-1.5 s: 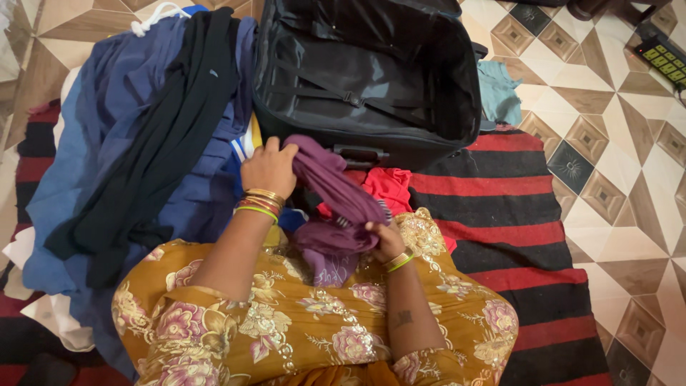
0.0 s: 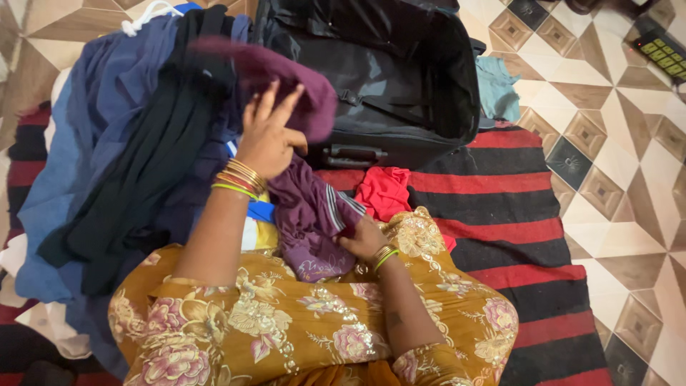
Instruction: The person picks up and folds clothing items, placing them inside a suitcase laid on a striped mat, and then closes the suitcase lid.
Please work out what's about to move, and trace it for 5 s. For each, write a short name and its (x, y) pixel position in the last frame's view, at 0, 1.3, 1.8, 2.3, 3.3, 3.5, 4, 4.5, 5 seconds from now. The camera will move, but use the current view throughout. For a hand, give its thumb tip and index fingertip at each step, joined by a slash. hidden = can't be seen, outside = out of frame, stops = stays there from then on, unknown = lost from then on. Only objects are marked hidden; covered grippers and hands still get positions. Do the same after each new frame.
purple shirt with striped trim: (309, 191) (317, 215) stops
red camisole top: (384, 192) (371, 192) (350, 169) (333, 150) (314, 221) (327, 184) (330, 156) stops
left hand: (288, 148)/(299, 151) (331, 211)/(348, 173) (315, 146)/(320, 116) (313, 146)/(318, 123) (280, 194)/(298, 188) (298, 167)/(308, 120) (311, 161)/(316, 134) (276, 142)/(249, 100) (266, 131)/(243, 114)
right hand: (339, 240)/(340, 207) (336, 238)/(353, 199) (351, 221)/(363, 190) (366, 207)/(386, 184) (357, 223)/(349, 220) (357, 225)/(348, 222) (347, 219)/(359, 189) (374, 211)/(401, 187) (385, 209)/(406, 193)

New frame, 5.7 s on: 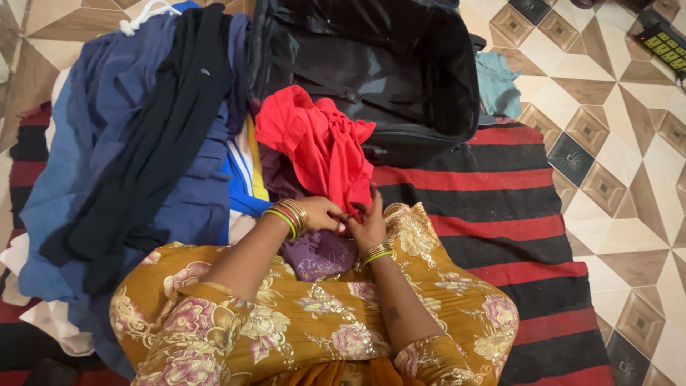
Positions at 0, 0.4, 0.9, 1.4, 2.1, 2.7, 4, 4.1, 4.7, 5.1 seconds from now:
red camisole top: (324, 148) (324, 140) (316, 133) (301, 126) (318, 123) (318, 128) (318, 128) (318, 128) (323, 129) (339, 123)
left hand: (339, 228)/(340, 222) (330, 167)/(319, 158) (282, 131)/(265, 81) (265, 115)/(228, 67) (321, 110)/(313, 66) (329, 188)/(319, 156) (339, 181)/(329, 155) (320, 163)/(305, 141) (308, 134)/(287, 106) (347, 178)/(357, 132)
right hand: (346, 218)/(374, 186) (345, 224)/(339, 203) (339, 226)/(341, 215) (358, 210)/(380, 189) (352, 211)/(370, 184) (330, 231)/(338, 196) (341, 213)/(359, 185) (344, 210)/(366, 185) (337, 227)/(353, 191) (341, 229)/(357, 187)

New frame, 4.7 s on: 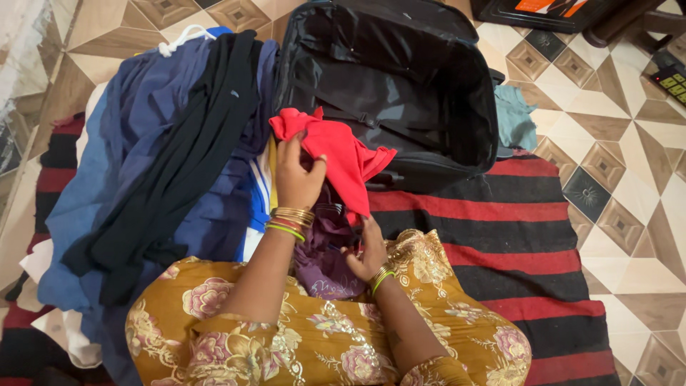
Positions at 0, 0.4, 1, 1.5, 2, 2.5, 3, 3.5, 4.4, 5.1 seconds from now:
red camisole top: (339, 153) (355, 148) (371, 155) (381, 156) (374, 159) (375, 160) (374, 154) (376, 162) stops
left hand: (324, 157)/(305, 129) (360, 201)/(372, 157) (338, 186)/(334, 151) (336, 184)/(334, 153) (330, 180)/(322, 147) (332, 183)/(321, 144) (364, 233)/(380, 206) (358, 220)/(366, 215) (335, 233)/(342, 226) (351, 219)/(341, 201)
right hand: (347, 248)/(364, 213) (350, 250)/(369, 209) (384, 226)/(411, 207) (390, 220)/(420, 210) (357, 235)/(359, 229) (366, 228)/(374, 219) (368, 228)/(362, 221) (375, 230)/(382, 226) (369, 239)/(367, 221) (339, 257)/(335, 252)

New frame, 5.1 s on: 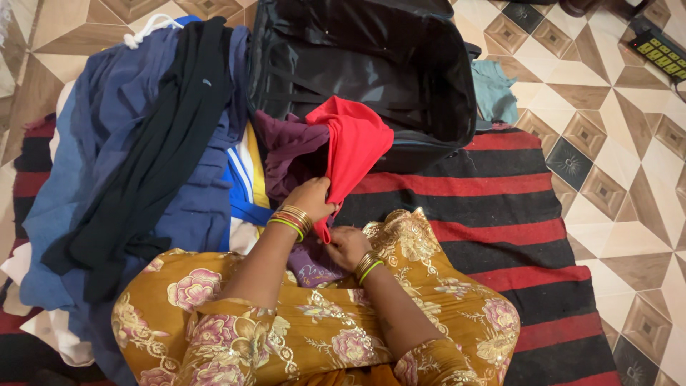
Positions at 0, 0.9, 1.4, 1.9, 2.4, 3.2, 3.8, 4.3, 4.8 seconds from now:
purple shirt with striped trim: (292, 172) (292, 172) (292, 172) (292, 172) (309, 205) (298, 199) (298, 188) (294, 173) (306, 183)
red camisole top: (353, 148) (359, 161) (358, 172) (357, 171) (357, 169) (357, 168) (358, 169) (362, 162) (363, 155)
left hand: (336, 206)/(325, 189) (337, 246)/(341, 222) (326, 225)/(331, 214) (301, 170)/(282, 148) (318, 187)/(308, 161) (296, 157)/(279, 147) (324, 243)/(316, 213) (342, 216)/(336, 183) (365, 229)/(348, 193)
right hand: (326, 244)/(321, 240) (358, 212)/(353, 208) (385, 204)/(379, 205) (381, 202)/(371, 195) (346, 217)/(348, 203) (347, 217)/(348, 204) (352, 214)/(352, 205) (353, 213)/(348, 208) (327, 237)/(341, 203)

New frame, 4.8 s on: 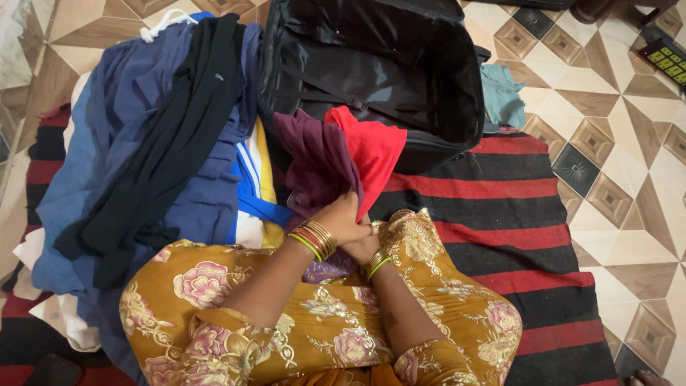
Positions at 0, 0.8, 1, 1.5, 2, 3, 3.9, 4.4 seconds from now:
purple shirt with striped trim: (322, 184) (341, 193) (343, 194) (341, 192) hidden (326, 197) (313, 190) (332, 214)
red camisole top: (374, 155) (383, 151) (384, 153) (382, 160) (369, 173) (378, 158) stops
left hand: (373, 230)/(357, 194) (335, 220)/(315, 206) (340, 236)/(328, 207) (335, 212)/(323, 196) (293, 154)/(282, 142) (331, 205)/(325, 175) (358, 252)/(365, 238) (392, 334)/(401, 331)
right hand: (334, 237)/(349, 202) (371, 219)/(372, 210) (383, 215)/(380, 215) (382, 212)/(371, 201) (370, 213)/(365, 201) (369, 218)/(371, 205) (380, 206)/(360, 211) (370, 213)/(351, 214)

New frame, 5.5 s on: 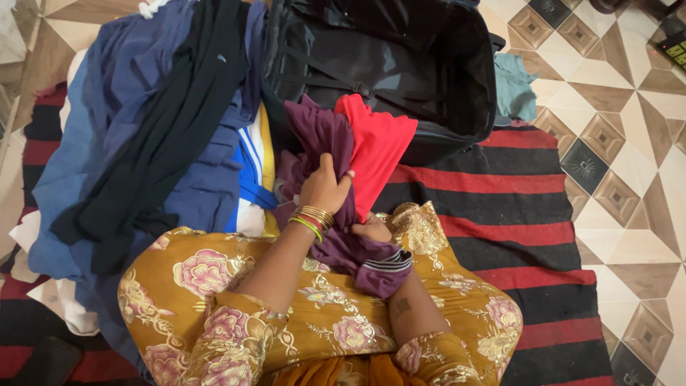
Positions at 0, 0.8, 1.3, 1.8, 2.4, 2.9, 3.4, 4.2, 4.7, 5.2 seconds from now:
purple shirt with striped trim: (338, 209) (329, 183) (334, 187) (175, 165) (168, 169) (99, 177) (166, 184) (109, 166) stops
red camisole top: (376, 147) (379, 143) (387, 176) (253, 286) (61, 72) (169, 109) (155, 81) stops
left hand: (351, 173)/(330, 166) (349, 211)/(341, 198) (343, 258)/(334, 246) (178, 207)/(174, 184) (66, 127)/(27, 120) (210, 152)/(165, 134) (163, 137)/(109, 130) (259, 139)/(227, 95) (309, 61)/(288, 35) outside
right hand: (349, 230)/(341, 215) (349, 231)/(341, 223) (370, 211)/(363, 207) (371, 204)/(363, 204) (366, 205)/(359, 206) (363, 207)/(356, 207) (363, 209)/(357, 207) (346, 215)/(342, 212) (470, 147)/(468, 146) (521, 37)/(525, 33)

